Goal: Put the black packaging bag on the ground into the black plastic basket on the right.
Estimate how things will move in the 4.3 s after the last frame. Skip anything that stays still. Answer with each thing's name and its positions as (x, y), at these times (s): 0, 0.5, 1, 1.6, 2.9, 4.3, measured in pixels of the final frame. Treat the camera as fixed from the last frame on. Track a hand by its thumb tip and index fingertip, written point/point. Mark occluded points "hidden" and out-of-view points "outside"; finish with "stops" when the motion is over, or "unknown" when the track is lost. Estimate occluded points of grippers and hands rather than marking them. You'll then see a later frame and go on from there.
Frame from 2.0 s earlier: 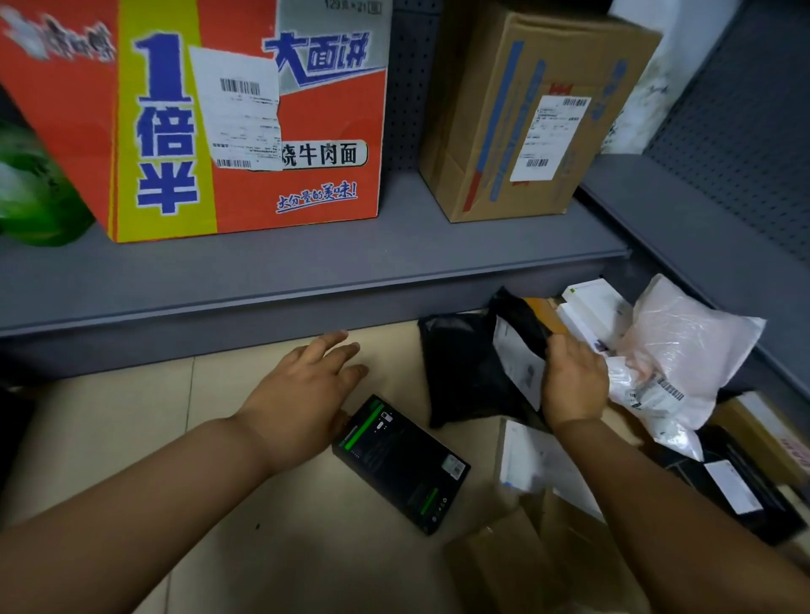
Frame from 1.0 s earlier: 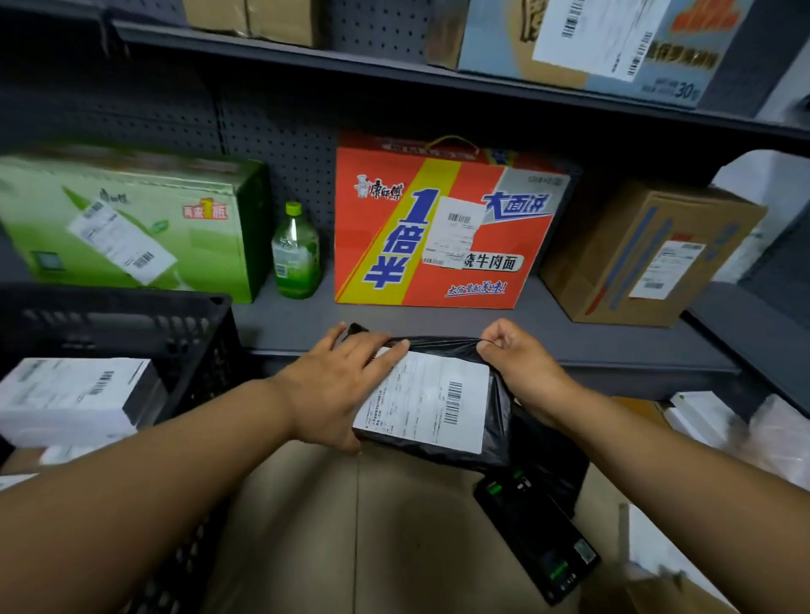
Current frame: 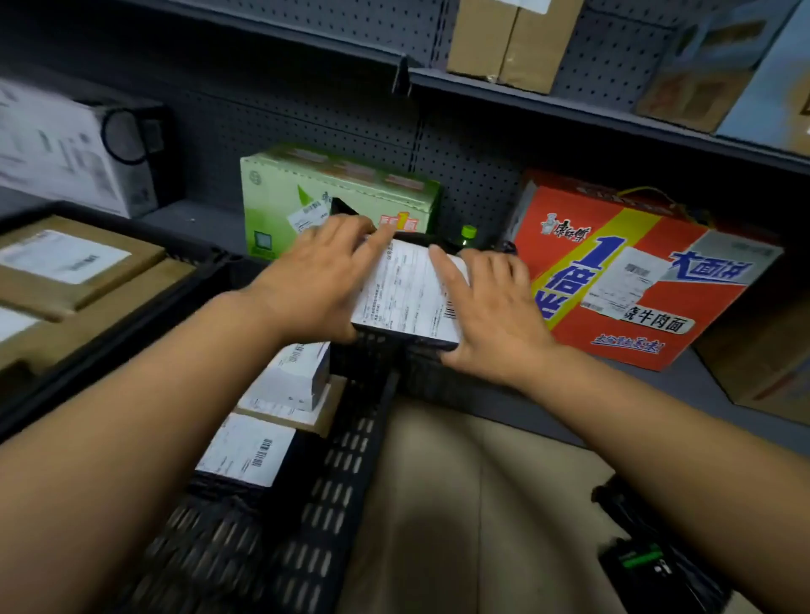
black plastic mailer bag with white label: (408, 289) (222, 348) (224, 406) (243, 402) (243, 396) (286, 412)
left hand: (372, 330)/(392, 213) (144, 366)/(142, 289) (131, 352)/(141, 292) (204, 424)/(237, 365) (195, 410)/(236, 361) (349, 349)/(339, 298)
right hand: (440, 352)/(443, 250) (268, 404)/(261, 309) (243, 457)/(249, 377) (249, 445)/(254, 370) (257, 423)/(279, 353) (432, 356)/(439, 290)

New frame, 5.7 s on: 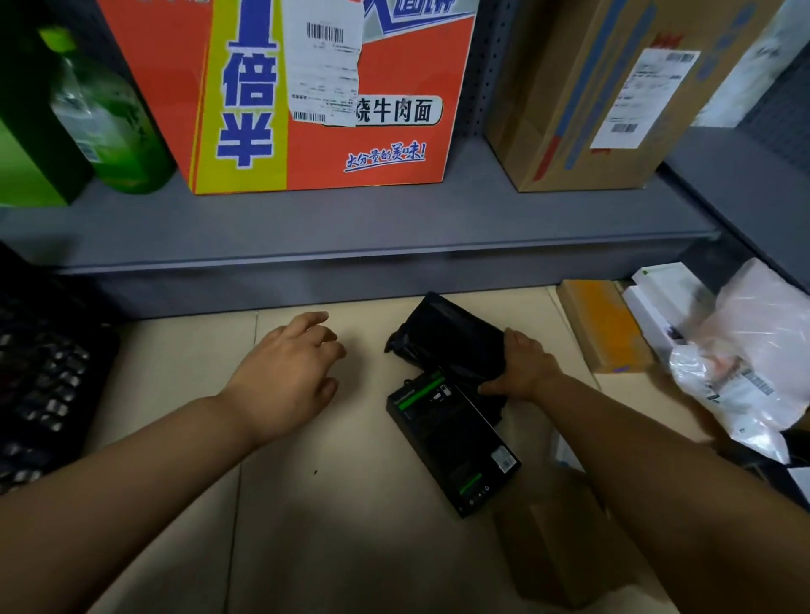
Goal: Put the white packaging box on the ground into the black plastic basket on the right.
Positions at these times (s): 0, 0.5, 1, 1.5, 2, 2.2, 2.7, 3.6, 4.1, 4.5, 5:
black plastic mailer bag with white label: (449, 344) (456, 336) (381, 352) (289, 314) (169, 294) (58, 242) outside outside outside outside outside
left hand: (326, 394)/(335, 362) (331, 341)/(338, 303) (321, 365)/(330, 296) (197, 314)/(208, 304) (53, 280)/(60, 268) outside outside outside outside outside outside
right hand: (475, 391)/(506, 328) (490, 393)/(512, 328) (445, 420)/(445, 310) (330, 390)/(352, 280) (220, 388)/(235, 234) (146, 348)/(111, 166) outside outside outside outside outside

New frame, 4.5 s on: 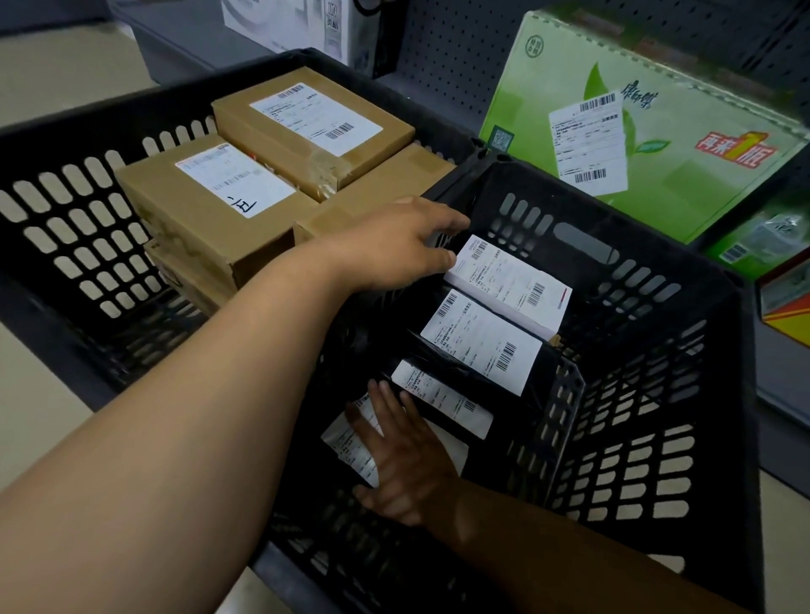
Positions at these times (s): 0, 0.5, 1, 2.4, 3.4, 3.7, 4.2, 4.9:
left hand: (454, 251)/(470, 211) (454, 251)/(469, 212) (453, 271)/(464, 240) outside outside outside outside outside
right hand: (351, 485)/(346, 399) (364, 524)/(341, 429) (375, 501)/(338, 417) outside outside outside outside outside

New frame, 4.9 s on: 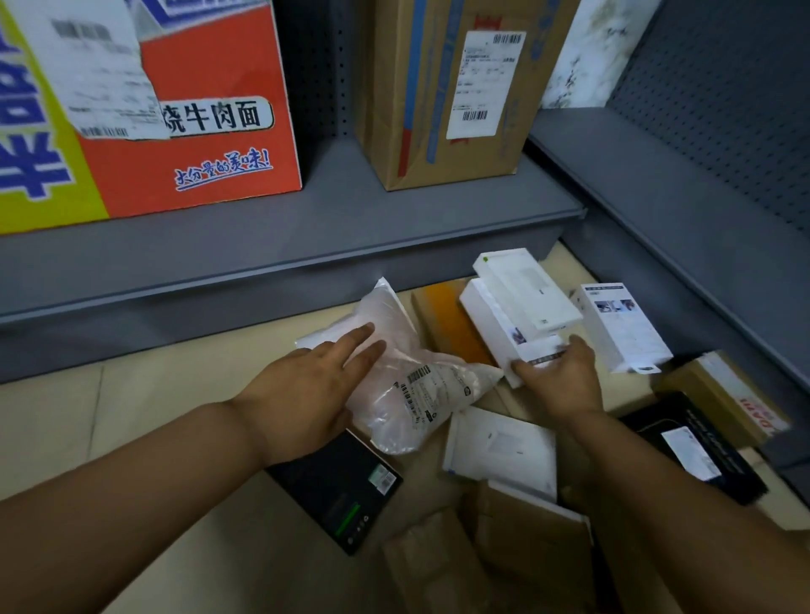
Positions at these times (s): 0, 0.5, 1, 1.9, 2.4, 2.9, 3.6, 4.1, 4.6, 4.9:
white product box with hang tab and shipping label: (509, 333) (370, 376) outside outside outside hidden outside outside outside outside
left hand: (347, 429)/(375, 349) (206, 417)/(244, 309) outside outside outside unknown
right hand: (506, 362)/(553, 344) (424, 409)/(469, 339) (16, 429)/outside outside outside unknown

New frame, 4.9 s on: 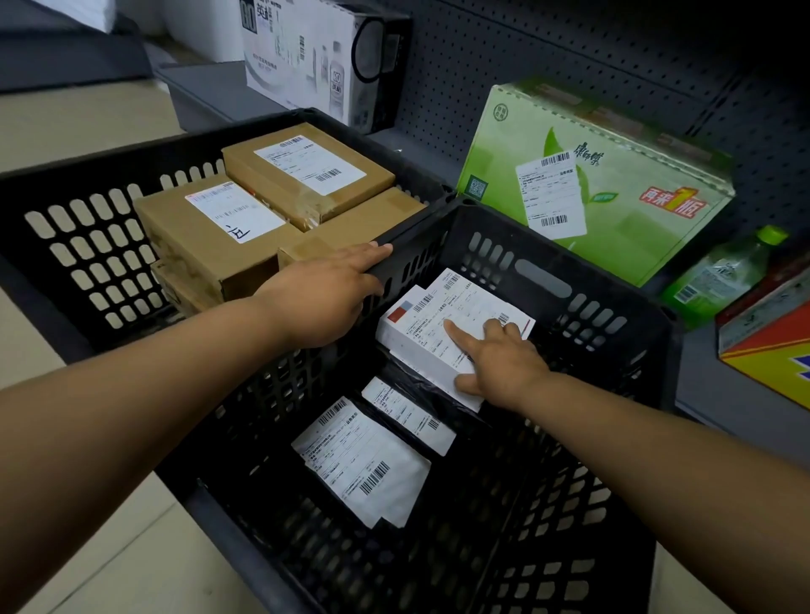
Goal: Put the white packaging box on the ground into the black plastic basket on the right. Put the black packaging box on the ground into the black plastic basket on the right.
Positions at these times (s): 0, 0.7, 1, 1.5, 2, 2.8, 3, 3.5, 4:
white product box with hang tab and shipping label: (430, 344) (425, 338) (453, 345) stops
left hand: (363, 291)/(393, 277) (366, 305)/(392, 285) (440, 342)/(478, 294) outside outside outside outside outside outside
right hand: (456, 375)/(446, 315) (449, 390)/(472, 301) (574, 408)/(589, 317) outside unknown

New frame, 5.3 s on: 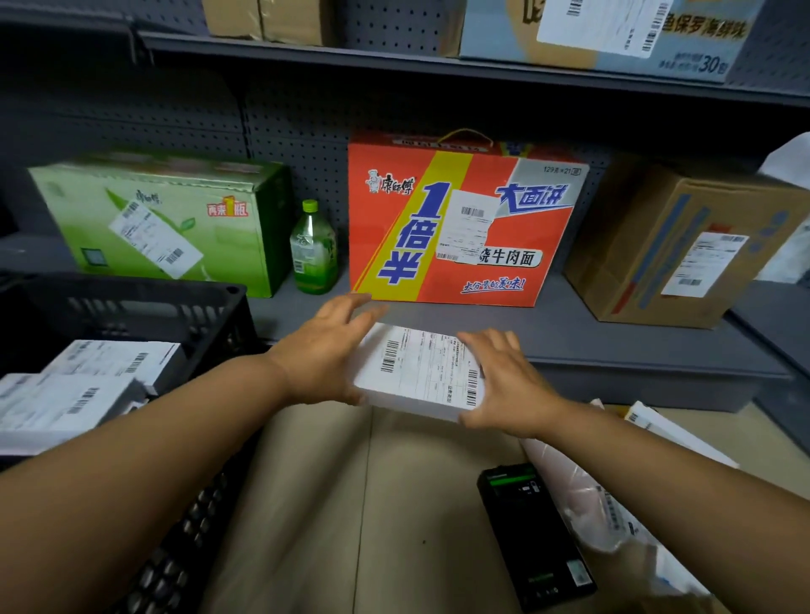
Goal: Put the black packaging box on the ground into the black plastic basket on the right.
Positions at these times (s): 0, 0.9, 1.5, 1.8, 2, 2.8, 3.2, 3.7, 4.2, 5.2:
white product box with hang tab and shipping label: (418, 370) (155, 300) (151, 335) (157, 342) (157, 342) (154, 342) (141, 341) (141, 341) hidden hidden
left hand: (371, 402)/(388, 299) outside outside outside outside outside/(3, 410) (53, 394)/(79, 347) (420, 355)/(459, 319) (559, 476)/(601, 440) (645, 561)/(683, 518)
right hand: (454, 412)/(455, 330) (108, 344)/(62, 258) (97, 368)/(70, 320) (103, 367)/(81, 335) (83, 363)/(53, 335) (82, 354)/(80, 313) (225, 327)/(241, 307) (570, 375)/(564, 351) (778, 596)/(759, 551) outside

